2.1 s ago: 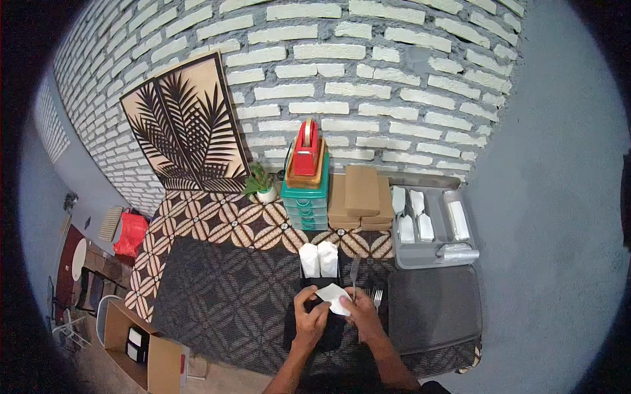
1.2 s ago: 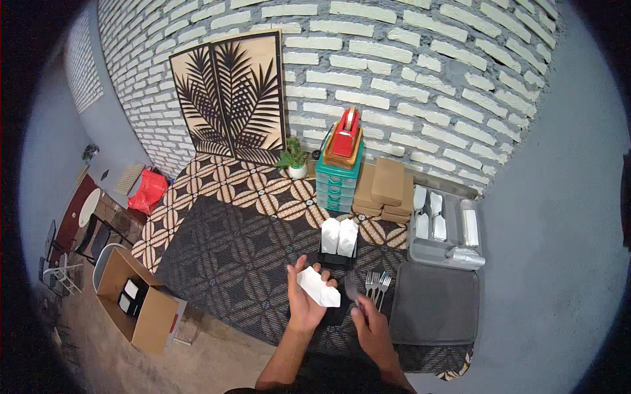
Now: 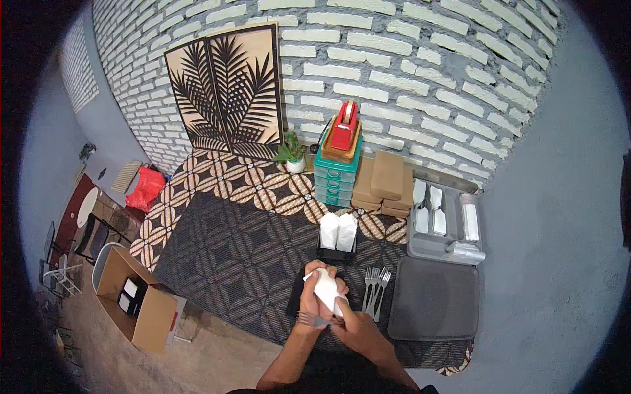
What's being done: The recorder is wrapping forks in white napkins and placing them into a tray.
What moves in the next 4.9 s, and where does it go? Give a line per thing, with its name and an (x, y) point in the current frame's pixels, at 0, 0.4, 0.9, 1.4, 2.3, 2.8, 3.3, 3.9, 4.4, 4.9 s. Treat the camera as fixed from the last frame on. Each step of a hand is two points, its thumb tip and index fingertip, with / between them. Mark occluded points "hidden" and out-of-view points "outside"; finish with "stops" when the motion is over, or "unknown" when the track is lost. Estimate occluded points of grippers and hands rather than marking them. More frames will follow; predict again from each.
silver metal fork: (329, 322) (339, 319) (350, 316) (347, 315) (359, 304) (363, 300) (369, 268) (407, 246) (440, 207) hidden
folded white napkin: (326, 292) (325, 291) (315, 287) (321, 291) (342, 283) (345, 285) (369, 293) (406, 266) (439, 224) (434, 223)
left hand: (313, 271)/(321, 265) (306, 267)/(318, 267) (288, 266)/(306, 267) (296, 271)/(314, 271) (343, 285)/(338, 282) (345, 287)/(340, 281) (359, 300)/(366, 304) (402, 277)/(401, 274) (391, 265)/(386, 255) (376, 263)/(370, 254)
right hand: (332, 326)/(337, 301) (336, 330)/(342, 301) (362, 329)/(355, 316) (353, 324)/(350, 310) (355, 307)/(361, 300) (358, 300)/(366, 293) (372, 303)/(368, 302) (405, 282)/(404, 281) (442, 227)/(440, 232) (435, 229)/(440, 226)

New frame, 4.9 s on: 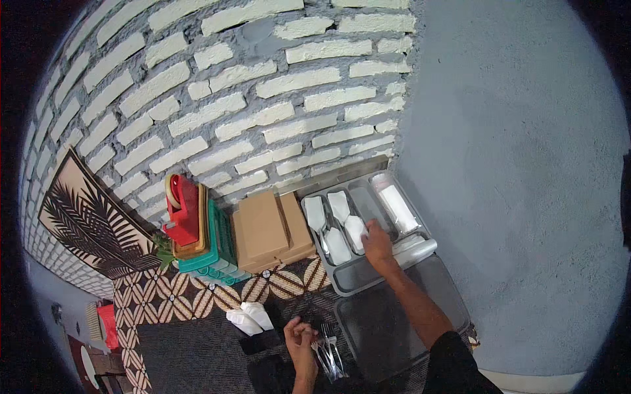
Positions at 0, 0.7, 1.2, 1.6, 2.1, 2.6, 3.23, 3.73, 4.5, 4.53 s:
black cloth: (273, 376) (273, 376) (273, 376) (273, 376) (292, 377) (297, 382) (294, 379) (291, 374) (284, 378) (280, 379)
silver metal fork: hidden hidden hidden (332, 346) (328, 351) (305, 365) (308, 361) (318, 362) outside outside
left hand: (309, 329)/(299, 320) (297, 344)/(294, 338) (336, 371)/(326, 358) (266, 382)/(261, 375) (279, 385)/(273, 372) (279, 380)/(278, 375) (281, 380)/(270, 375) (277, 376)/(267, 373) (271, 376)/(271, 369) (263, 377)/(261, 372)
right hand: (361, 238)/(366, 231) (353, 249)/(352, 236) (336, 356)/(340, 352) (335, 356)/(342, 352) (333, 357)/(342, 356) (306, 377)/(316, 372) (313, 373)/(321, 371) (314, 369)/(320, 368) outside outside

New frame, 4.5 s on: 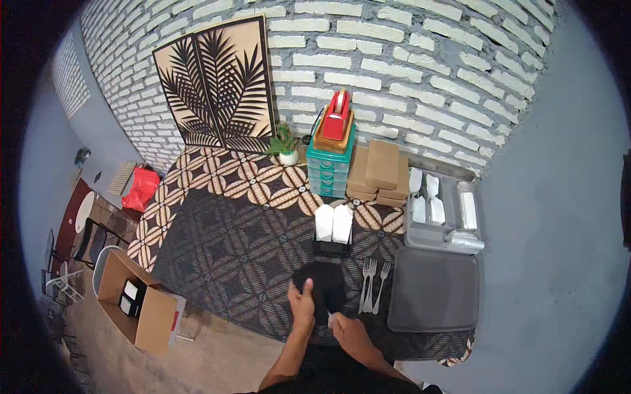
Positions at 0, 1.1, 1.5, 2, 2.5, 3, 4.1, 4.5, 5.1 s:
black cloth: (321, 288) (341, 296) (335, 288) (343, 296) (307, 287) stops
silver metal fork: (330, 316) (324, 272) (317, 265) (348, 270) (362, 222) (359, 223) (352, 282) (342, 287) (338, 291)
folded white napkin: hidden hidden hidden hidden (347, 226) (346, 224) (331, 287) (329, 295) (333, 300)
left hand: (308, 278)/(303, 277) (329, 285)/(330, 289) (324, 280)/(327, 282) (346, 300)/(343, 294) (299, 273)/(290, 264) (303, 268)/(301, 259) (312, 261)/(324, 266) (313, 266)/(322, 269) (324, 272)/(329, 280)
right hand: (336, 320)/(336, 320) (341, 309)/(345, 312) (339, 317)/(341, 303) (349, 275)/(344, 274) (356, 228)/(361, 226) (352, 224)/(358, 227) (337, 300)/(354, 289) (337, 309)/(347, 290) (339, 307)/(345, 292)

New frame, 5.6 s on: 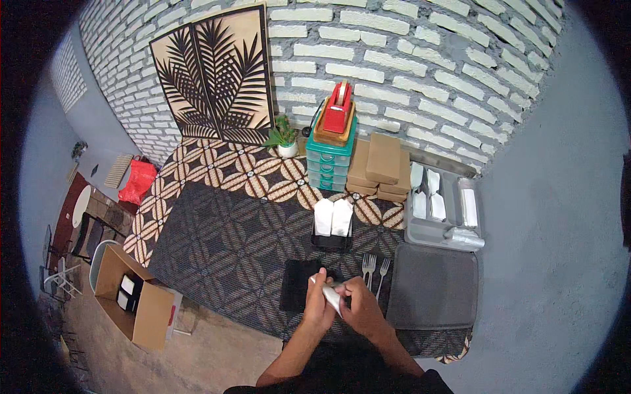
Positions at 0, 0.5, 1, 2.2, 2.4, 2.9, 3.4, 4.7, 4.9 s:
silver metal fork: (337, 285) (352, 309) (347, 316) (349, 307) (355, 315) hidden hidden hidden hidden
folded white napkin: (330, 295) (315, 290) (313, 289) (330, 288) (342, 288) (353, 282) (369, 287) (433, 208) (432, 209)
left hand: (318, 270)/(324, 276) (298, 266)/(311, 267) (294, 267)/(303, 268) (312, 274)/(327, 264) (335, 279)/(341, 270) (354, 285)/(353, 277) (359, 292)/(359, 293) (378, 253)/(376, 252) (377, 253)/(374, 250)
right hand: (338, 301)/(343, 285) (361, 313)/(356, 301) (356, 325)/(350, 316) (345, 304)/(349, 299) (354, 300)/(350, 299) (361, 290)/(357, 287) (387, 276)/(390, 269) (437, 213)/(438, 216) (435, 213)/(437, 215)

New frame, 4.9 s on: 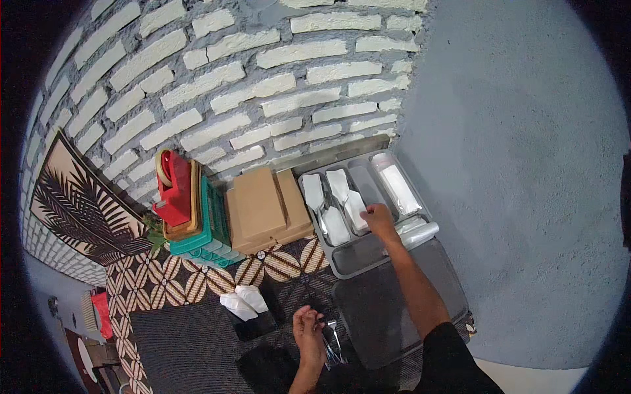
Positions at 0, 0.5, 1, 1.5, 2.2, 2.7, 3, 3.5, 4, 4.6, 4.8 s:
black cloth: (268, 370) (268, 370) (268, 370) (268, 370) (275, 378) (277, 384) (246, 386) outside outside outside outside
silver metal fork: hidden hidden (319, 334) (320, 332) (285, 368) (301, 386) (302, 376) (270, 357) (267, 357) (276, 354) (289, 342)
left hand: (311, 313)/(308, 309) (306, 318)/(304, 314) (319, 349)/(317, 342) (310, 368)/(310, 362) (273, 374)/(267, 359) (268, 363)/(272, 357) (237, 363)/(247, 357) (280, 375)/(283, 370) (278, 370)/(283, 367) (294, 372)/(296, 366) (305, 371)/(302, 363)
right hand: (361, 214)/(366, 213) (365, 218)/(365, 210) (327, 336)/(331, 331) (321, 343)/(327, 336) (293, 379)/(294, 376) (306, 391)/(307, 385) (316, 393)/(317, 389) (308, 380)/(310, 375) (307, 381)/(307, 376) (304, 370)/(300, 360) (290, 352)/(286, 347)

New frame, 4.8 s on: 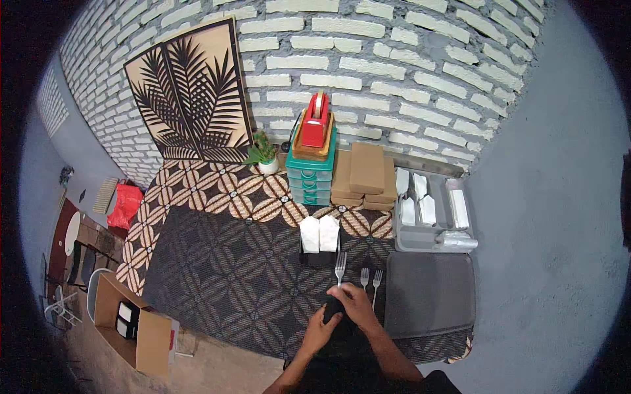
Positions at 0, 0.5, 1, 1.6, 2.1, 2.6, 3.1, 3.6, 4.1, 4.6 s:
black cloth: (335, 313) (294, 282) stops
silver metal fork: (339, 282) (334, 239) (324, 239) (324, 238) (327, 235) (325, 236) (346, 258) (346, 285) hidden hidden
folded white napkin: hidden (330, 231) (318, 235) (318, 236) (315, 234) (316, 237) (320, 255) (312, 290) (312, 308) (315, 308)
left hand: (338, 313)/(335, 308) (295, 275)/(289, 265) (305, 241)/(300, 231) (303, 243)/(299, 233) (305, 243)/(299, 233) (306, 242)/(301, 231) (308, 267)/(316, 265) (303, 278)/(307, 262) (283, 285)/(297, 283) (292, 285)/(306, 286)
right hand: (338, 288)/(334, 285) (327, 239)/(331, 240) (318, 242)/(323, 236) (316, 241)/(322, 238) (318, 239)/(324, 239) (317, 239)/(323, 238) (331, 263)/(333, 264) (331, 301)/(337, 293) (333, 311)/(339, 304) (331, 334)/(325, 319)

